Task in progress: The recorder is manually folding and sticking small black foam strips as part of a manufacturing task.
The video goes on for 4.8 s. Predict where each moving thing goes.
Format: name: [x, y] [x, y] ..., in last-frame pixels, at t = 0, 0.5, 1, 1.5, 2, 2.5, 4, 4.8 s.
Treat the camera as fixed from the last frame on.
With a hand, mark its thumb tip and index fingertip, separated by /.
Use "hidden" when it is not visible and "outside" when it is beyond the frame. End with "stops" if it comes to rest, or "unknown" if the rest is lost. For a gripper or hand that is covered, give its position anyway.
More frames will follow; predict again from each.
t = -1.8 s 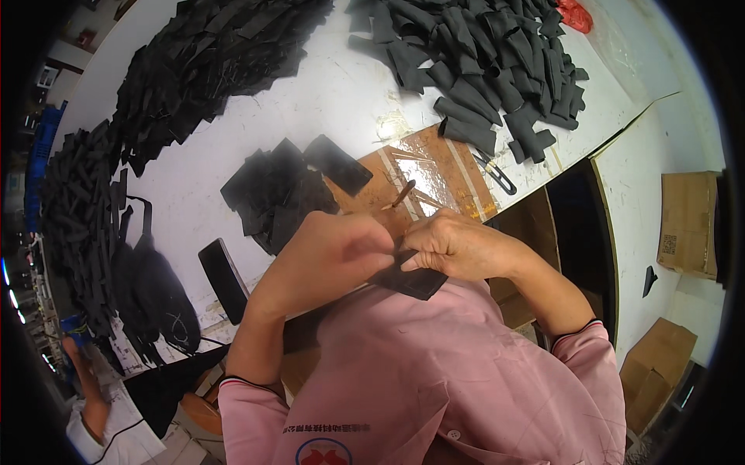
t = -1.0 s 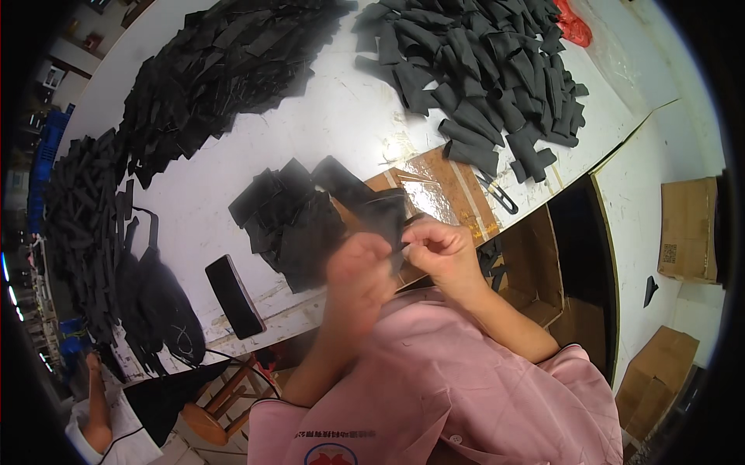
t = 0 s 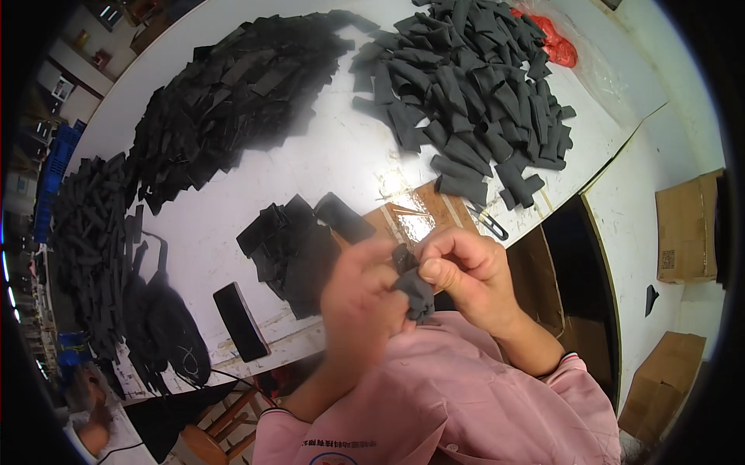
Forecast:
small black fabric sleeve: [413, 292] [393, 246] [395, 238] [392, 256] [403, 250] [389, 251] hidden hidden
small black fabric sleeve: [345, 219] [345, 219] [345, 219] [345, 219] [345, 219] [345, 219] [352, 228] [361, 257]
left hand: [405, 290]/[381, 245] [379, 247]/[389, 218] [371, 238]/[380, 224] [373, 249]/[384, 228] [388, 252]/[382, 219] [392, 260]/[387, 248] [348, 215]/[339, 209] [356, 245]/[351, 240]
right hand: [421, 267]/[423, 269] [405, 224]/[406, 242] [402, 223]/[403, 239] [399, 235]/[398, 252] [401, 227]/[401, 241] [402, 264]/[409, 251] [438, 199]/[426, 220] [398, 300]/[407, 295]

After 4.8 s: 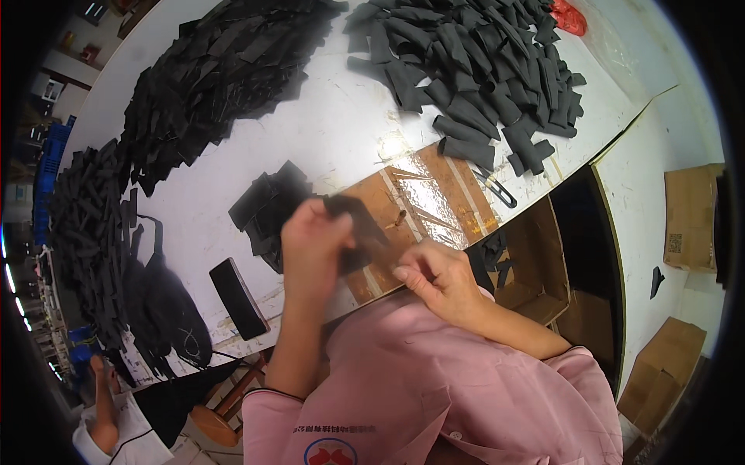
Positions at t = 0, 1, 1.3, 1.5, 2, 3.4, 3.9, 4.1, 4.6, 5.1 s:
small black fabric sleeve: [356, 227] [416, 268] [420, 269] [418, 270] [396, 237] [385, 222] [403, 226] [381, 224] [401, 222] [390, 220]
left hand: [350, 215]/[345, 209] [394, 274]/[396, 264] [394, 272]/[397, 262] [393, 276]/[396, 268] [386, 251]/[383, 248] [352, 215]/[376, 191] [373, 219]/[382, 197] [357, 210]/[365, 186] [378, 218]/[378, 189] [402, 230]/[398, 211]
right hand: [397, 273]/[407, 267] [421, 263]/[423, 259] [425, 260]/[428, 258] [420, 267]/[423, 261] [402, 255]/[405, 244] [396, 194]/[402, 212] [398, 208]/[404, 220] [388, 200]/[394, 213] [403, 188]/[406, 201] [396, 235]/[407, 218]

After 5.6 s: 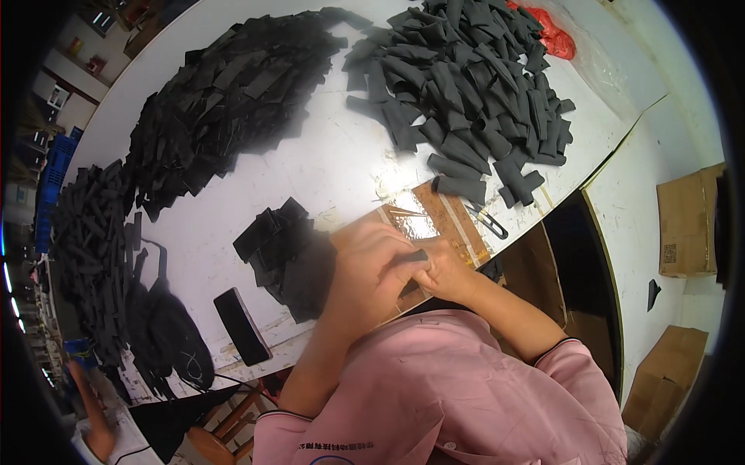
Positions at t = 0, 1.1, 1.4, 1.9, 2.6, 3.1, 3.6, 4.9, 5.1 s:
small black fabric sleeve: [409, 258] [501, 93] hidden hidden hidden hidden hidden hidden hidden
small black fabric sleeve: hidden [250, 241] [251, 242] [391, 288] [430, 283] [431, 274] [425, 280] [400, 285] [401, 273]
left hand: [413, 263]/[411, 255] [269, 224]/[260, 215] [251, 232]/[247, 228] [359, 293]/[359, 279] [399, 328]/[396, 318] [416, 326]/[410, 314] [404, 321]/[399, 321] [392, 310]/[390, 305] [382, 304]/[381, 299]
right hand: [397, 271]/[401, 261] [467, 148]/[440, 188] [424, 254]/[422, 276] [396, 277]/[385, 282] [428, 283]/[421, 286] [427, 270]/[421, 275] [418, 281]/[413, 285] [404, 319]/[409, 301] [403, 301]/[406, 292]

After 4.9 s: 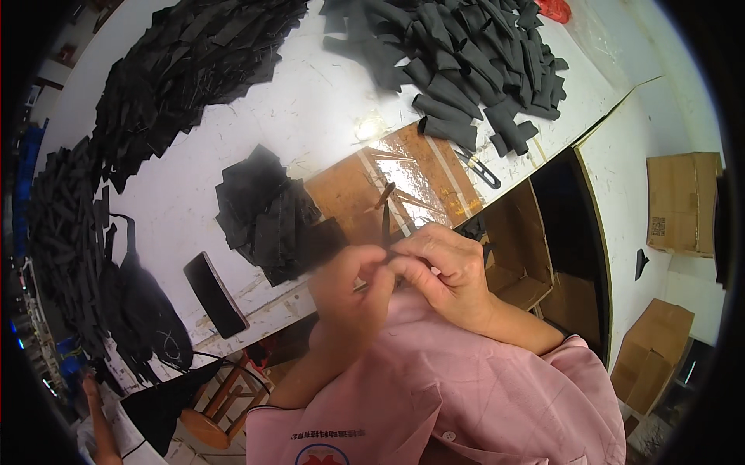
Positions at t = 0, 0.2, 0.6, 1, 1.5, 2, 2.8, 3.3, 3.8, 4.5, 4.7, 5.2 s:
small black fabric sleeve: [387, 232] [387, 219] [369, 238] [399, 271] [396, 291] [394, 226] [395, 199] [376, 198] [393, 193] [378, 206] [372, 199] outside
left hand: [378, 263]/[375, 257] [366, 257]/[364, 250] [350, 249]/[345, 231] [392, 301]/[403, 254] [359, 252]/[366, 229] [349, 200]/[357, 164] [371, 201]/[369, 180] [410, 209]/[404, 191] [410, 206]/[407, 193] [333, 202]/[344, 193] [339, 197]/[346, 191] [250, 170]/[237, 161]
right hand: [394, 273]/[398, 250] [390, 252]/[394, 241] [383, 253]/[381, 258] [409, 252]/[409, 258] [410, 219]/[415, 230] [380, 159]/[387, 184] [388, 182]/[390, 190] [390, 213]/[397, 200] [387, 213]/[391, 208] [381, 218]/[403, 210] [378, 215]/[399, 207] [476, 38]/[433, 92]

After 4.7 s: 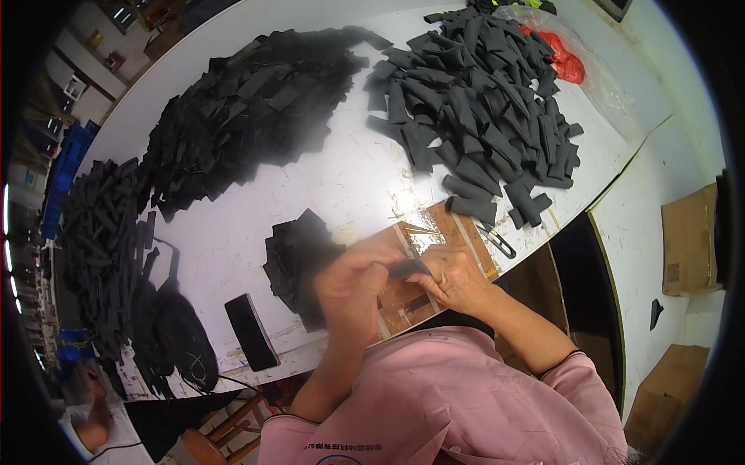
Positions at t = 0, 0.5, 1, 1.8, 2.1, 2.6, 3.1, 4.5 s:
small black fabric sleeve: [405, 269] [501, 99] hidden hidden hidden hidden hidden hidden
small black fabric sleeve: hidden [296, 228] [358, 290] [418, 295] [410, 293] [398, 299] [414, 320] [397, 272]
left hand: [382, 267]/[388, 262] [298, 227]/[288, 218] [340, 273]/[342, 265] [399, 301]/[400, 296] [398, 304]/[400, 298] [395, 302]/[391, 290] [402, 324]/[404, 294] [379, 262]/[385, 238]
right hand: [409, 280]/[426, 275] [491, 146]/[457, 188] [385, 319]/[395, 295] [437, 304]/[432, 293] [409, 318]/[419, 298] [409, 295]/[407, 293] [415, 291]/[417, 299] [408, 254]/[412, 271]

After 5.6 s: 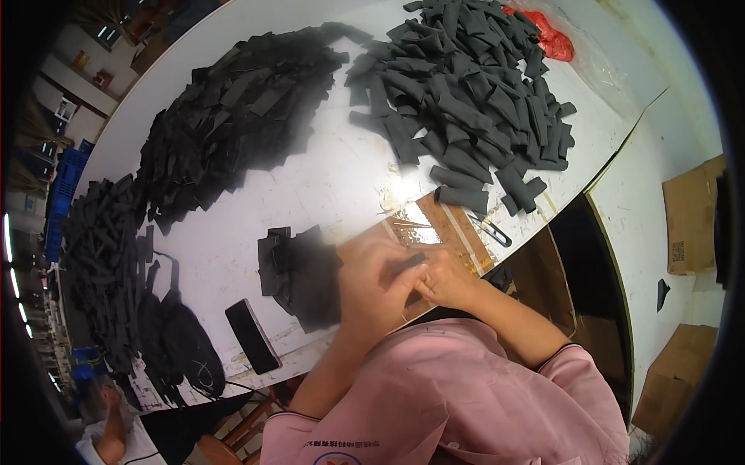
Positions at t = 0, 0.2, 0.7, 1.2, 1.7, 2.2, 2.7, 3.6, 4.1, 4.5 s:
small black fabric sleeve: [410, 264] [411, 270] [384, 270] [472, 105] stops
small black fabric sleeve: hidden hidden hidden [347, 295] [362, 306] [408, 309] [405, 296] [399, 291] [395, 294] [392, 310]
left hand: [420, 274]/[410, 264] [394, 276]/[391, 262] [345, 268]/[347, 264] [368, 301]/[361, 291] [324, 292]/[331, 288] [374, 299]/[380, 296] [396, 310]/[393, 312] [384, 296]/[376, 287] [377, 310]/[372, 287] [393, 319]/[388, 294]
right hand: [407, 279]/[409, 272] [407, 276]/[413, 269] [395, 285]/[415, 277] [407, 300]/[416, 312] [384, 338]/[385, 289] [402, 315]/[402, 304] [415, 302]/[416, 294] [409, 291]/[409, 280] [402, 294]/[401, 301] [408, 303]/[409, 302]

